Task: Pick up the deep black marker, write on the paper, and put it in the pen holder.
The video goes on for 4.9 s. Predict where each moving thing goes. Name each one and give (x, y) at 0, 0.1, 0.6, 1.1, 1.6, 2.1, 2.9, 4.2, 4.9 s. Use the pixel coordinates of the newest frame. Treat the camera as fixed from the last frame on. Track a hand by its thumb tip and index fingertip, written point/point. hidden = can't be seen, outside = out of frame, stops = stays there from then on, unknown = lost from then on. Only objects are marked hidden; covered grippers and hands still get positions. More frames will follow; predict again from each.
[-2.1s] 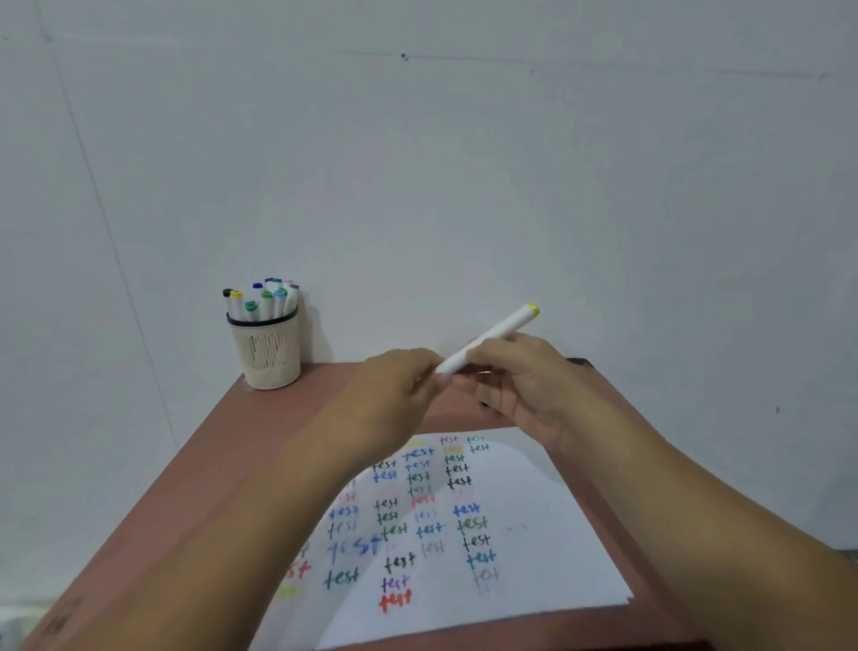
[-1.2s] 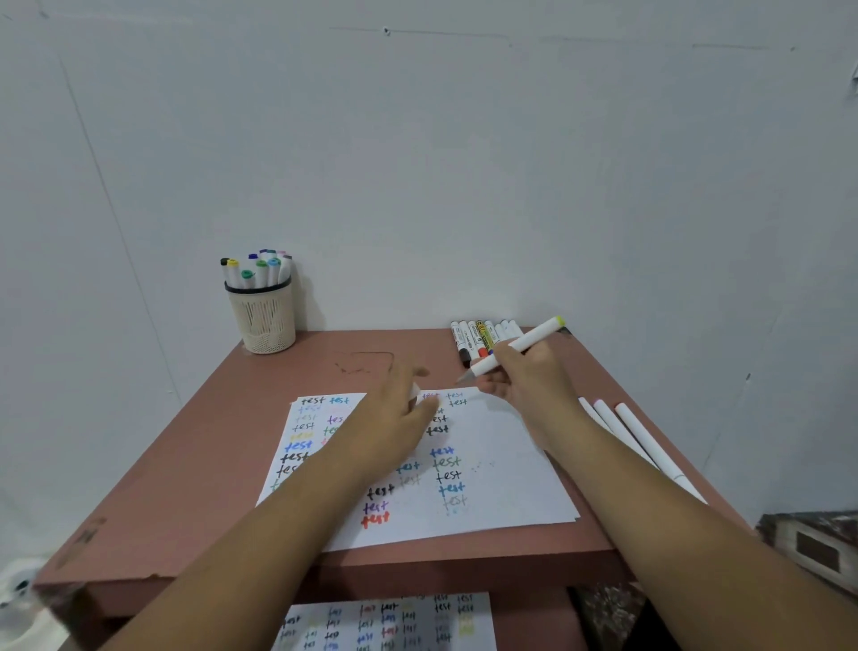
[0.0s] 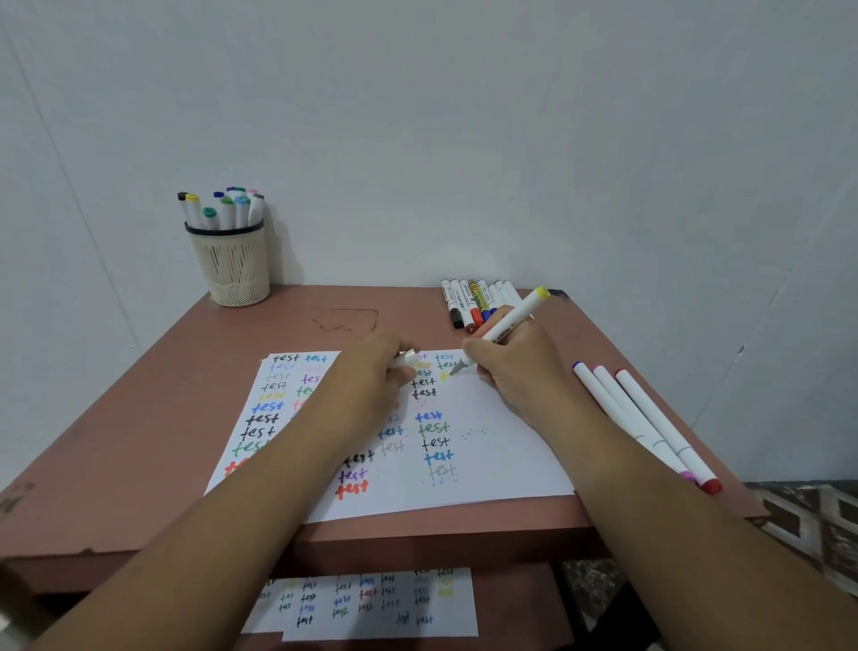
white marker with bright yellow ends: (501, 329) (500, 329) (509, 326) (517, 322) (480, 343) (489, 331) (312, 163) hidden hidden
black-capped whiteboard marker: (452, 305) (452, 305) (452, 305) (452, 305) (452, 305) (452, 305) (452, 305) (452, 305) (431, 295)
left hand: (408, 361)/(418, 346) (409, 361)/(415, 343) (415, 367)/(418, 365) (418, 368)/(422, 360) (423, 371)/(423, 368) (428, 376)/(386, 387) (277, 270)/(260, 256) (371, 281)/(351, 252) (397, 313)/(385, 292)
right hand: (469, 348)/(477, 346) (467, 348)/(478, 345) (474, 343)/(478, 338) (476, 336)/(487, 336) (438, 366)/(447, 346) (456, 346)/(462, 329) (319, 156)/(337, 133) (399, 216)/(419, 231) (425, 282)/(443, 287)

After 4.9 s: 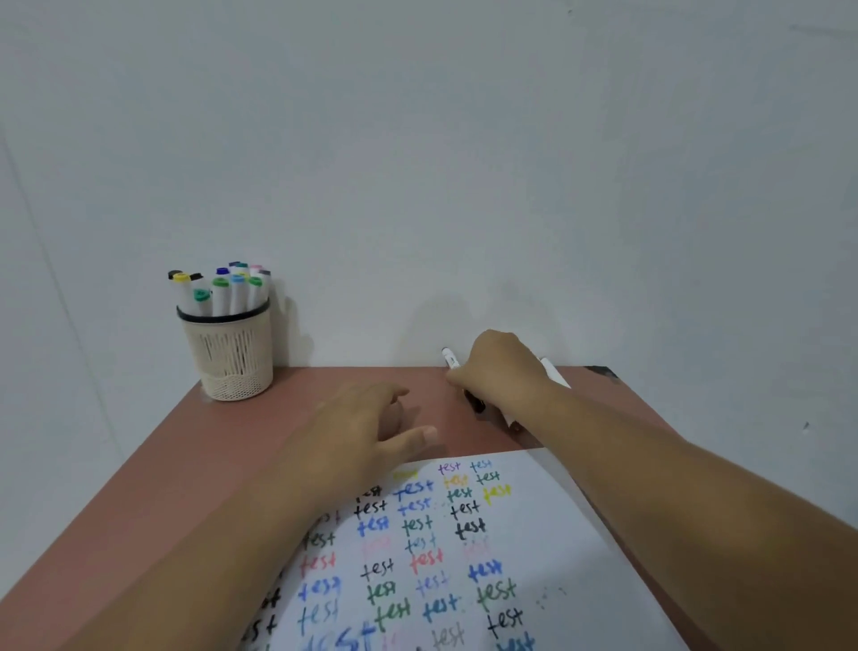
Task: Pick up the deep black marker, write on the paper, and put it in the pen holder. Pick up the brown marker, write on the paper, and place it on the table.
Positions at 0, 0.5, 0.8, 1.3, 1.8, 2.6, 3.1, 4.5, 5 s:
black-capped whiteboard marker: (463, 380) (517, 349) (543, 388) (560, 428) (551, 429) (548, 438) (550, 439) (524, 456) (560, 426)
left hand: (437, 425)/(414, 386) (482, 389)/(472, 368) (493, 433)/(530, 447) (562, 495)/(523, 478) (447, 507)/(471, 460) (450, 479)/(469, 455) (457, 483)/(464, 467) (484, 508)/(480, 500) (464, 525)/(416, 530)
right hand: (457, 366)/(481, 375) (500, 355)/(494, 363) (541, 400)/(528, 380) (570, 419)/(559, 441) (525, 458)/(534, 448) (519, 464)/(531, 463) (524, 471)/(527, 450) (495, 493)/(507, 471) (547, 437)/(593, 383)

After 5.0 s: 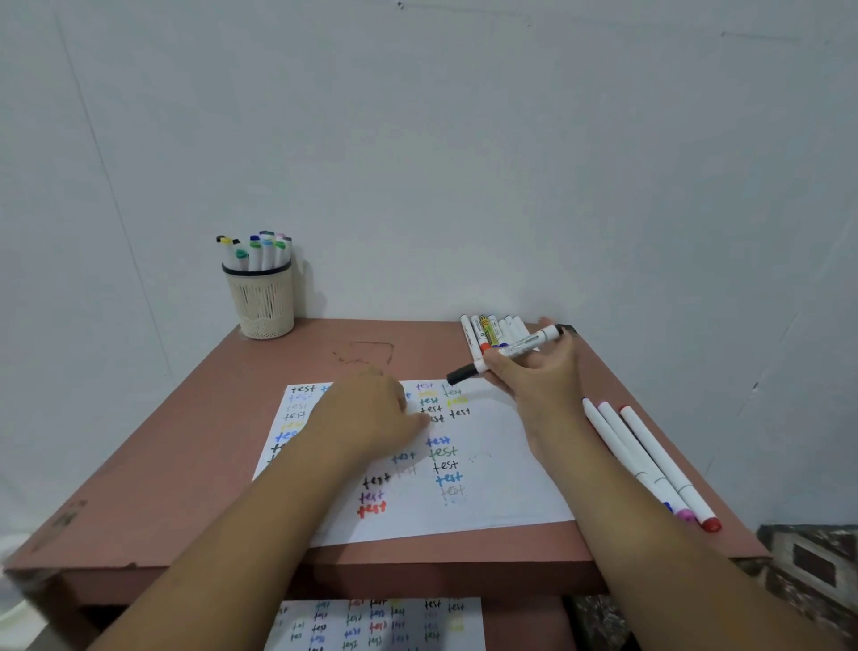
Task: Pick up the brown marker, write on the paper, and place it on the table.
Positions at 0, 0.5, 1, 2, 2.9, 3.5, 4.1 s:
black-capped whiteboard marker: (505, 354) (381, 244) (277, 211) hidden hidden hidden hidden
white marker with brown ends: (472, 338) (472, 338) (472, 338) (472, 338) (443, 306) (461, 345) (514, 355)
left hand: (425, 413)/(393, 419) (322, 307)/(311, 292) (276, 310)/(262, 298) (425, 337)/(406, 302) (400, 293)/(393, 249) (416, 348)/(418, 353) (432, 433)/(405, 388)
right hand: (486, 355)/(528, 321) (388, 229)/(414, 200) (276, 196)/(278, 185) (451, 297)/(460, 305) (436, 299)/(451, 315) (460, 346)/(469, 327) (518, 324)/(502, 339)

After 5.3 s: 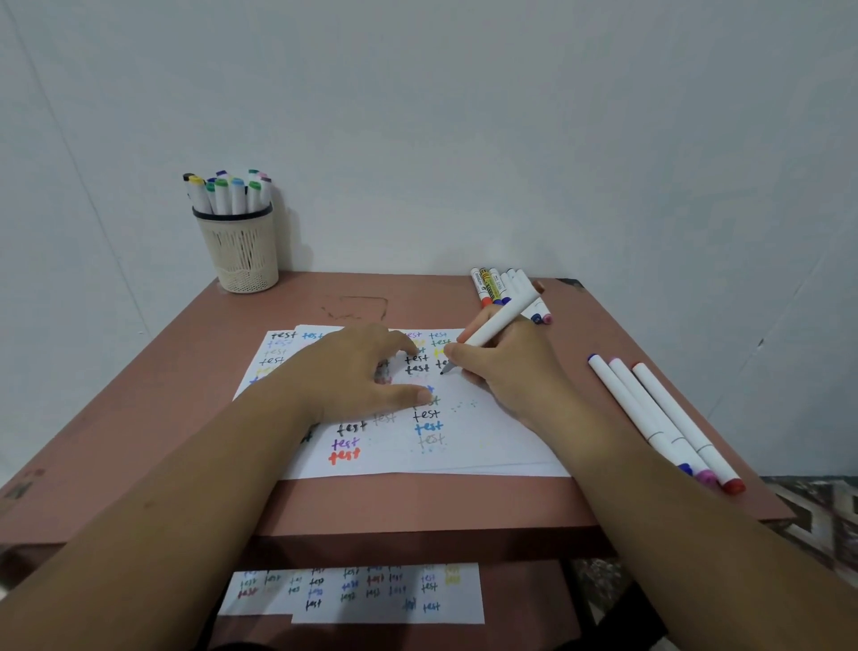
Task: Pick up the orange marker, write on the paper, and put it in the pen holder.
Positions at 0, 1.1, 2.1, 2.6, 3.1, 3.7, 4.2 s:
white marker with brown ends: (491, 329) (508, 321) (494, 333) (482, 339) (556, 280) (693, 402) (693, 405)
left hand: (434, 391)/(423, 350) (400, 356)/(401, 348) (429, 353)/(424, 354) (439, 367)/(424, 357) (459, 399)/(437, 349) (657, 429)/(616, 413) (611, 405)/(610, 406)
right hand: (450, 348)/(466, 347) (470, 344)/(478, 344) (450, 349)/(453, 336) (443, 354)/(444, 341) (529, 288)/(537, 274) (700, 393)/(695, 411) (698, 395)/(740, 441)

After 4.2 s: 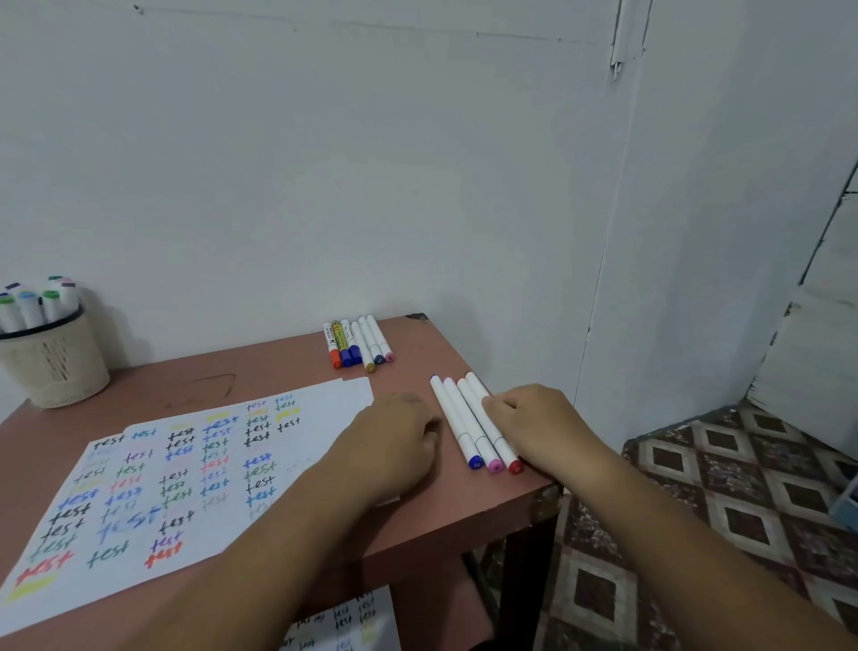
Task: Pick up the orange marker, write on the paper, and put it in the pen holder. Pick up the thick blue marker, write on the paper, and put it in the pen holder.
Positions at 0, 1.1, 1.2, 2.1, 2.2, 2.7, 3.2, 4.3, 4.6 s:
orange-capped whiteboard marker: (331, 345) (337, 359) (334, 361) (312, 334) (309, 343) (332, 347) (316, 380) (324, 375) (323, 375)
left hand: (431, 424)/(437, 424) (270, 386)/(276, 388) (266, 384)/(272, 393) (267, 352)/(270, 377) (258, 372)/(252, 403) (222, 418)/(227, 387) (213, 411)/(229, 410) (221, 420)/(216, 412) (226, 424)/(227, 411)
right hand: (492, 397)/(519, 428) (339, 335)/(329, 338) (336, 336)/(326, 340) (281, 340)/(284, 345) (279, 350)/(283, 362) (297, 364)/(310, 362) (276, 408)/(287, 403) (291, 399)/(297, 398) (291, 397)/(292, 392)

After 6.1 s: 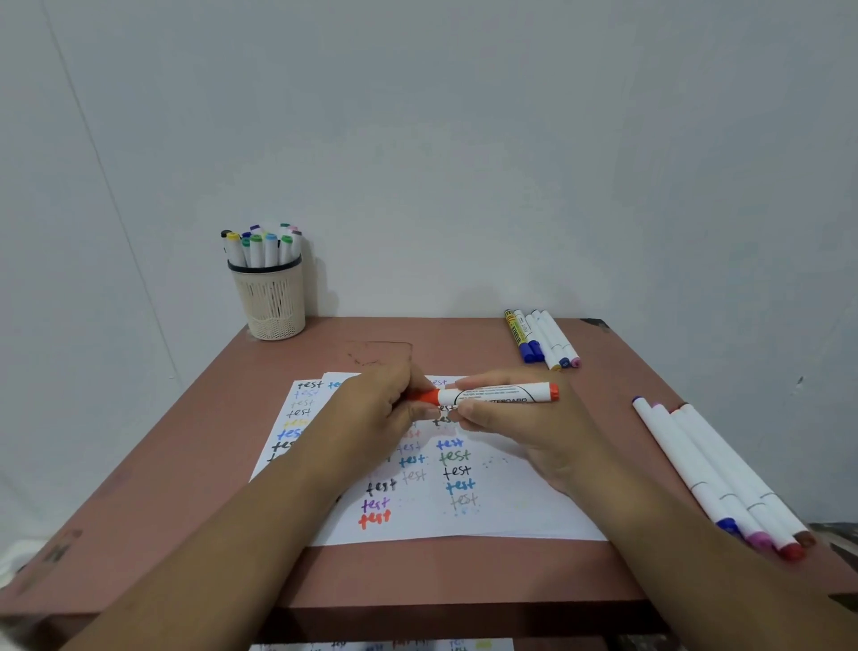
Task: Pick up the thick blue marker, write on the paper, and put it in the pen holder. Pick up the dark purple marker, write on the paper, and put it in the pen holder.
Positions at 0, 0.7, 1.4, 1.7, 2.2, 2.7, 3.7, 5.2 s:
orange-capped whiteboard marker: (484, 395) (524, 353) (321, 183) (280, 216) hidden hidden hidden hidden
thick blue marker with yellow label: (519, 336) (519, 336) hidden hidden hidden hidden (491, 338) (530, 363)
left hand: (435, 409)/(433, 400) (428, 425)/(405, 409) (295, 328)/(283, 314) (295, 325)/(286, 318) (302, 329)/(293, 322) (331, 328)/(321, 312) (419, 365)/(410, 326) (500, 425)/(474, 364)
right hand: (464, 409)/(459, 389) (511, 353)/(562, 317) (331, 171)/(340, 146) (271, 210)/(269, 193) (279, 218)/(265, 214) (370, 217)/(361, 222) (491, 333)/(498, 327) (533, 351)/(524, 357)

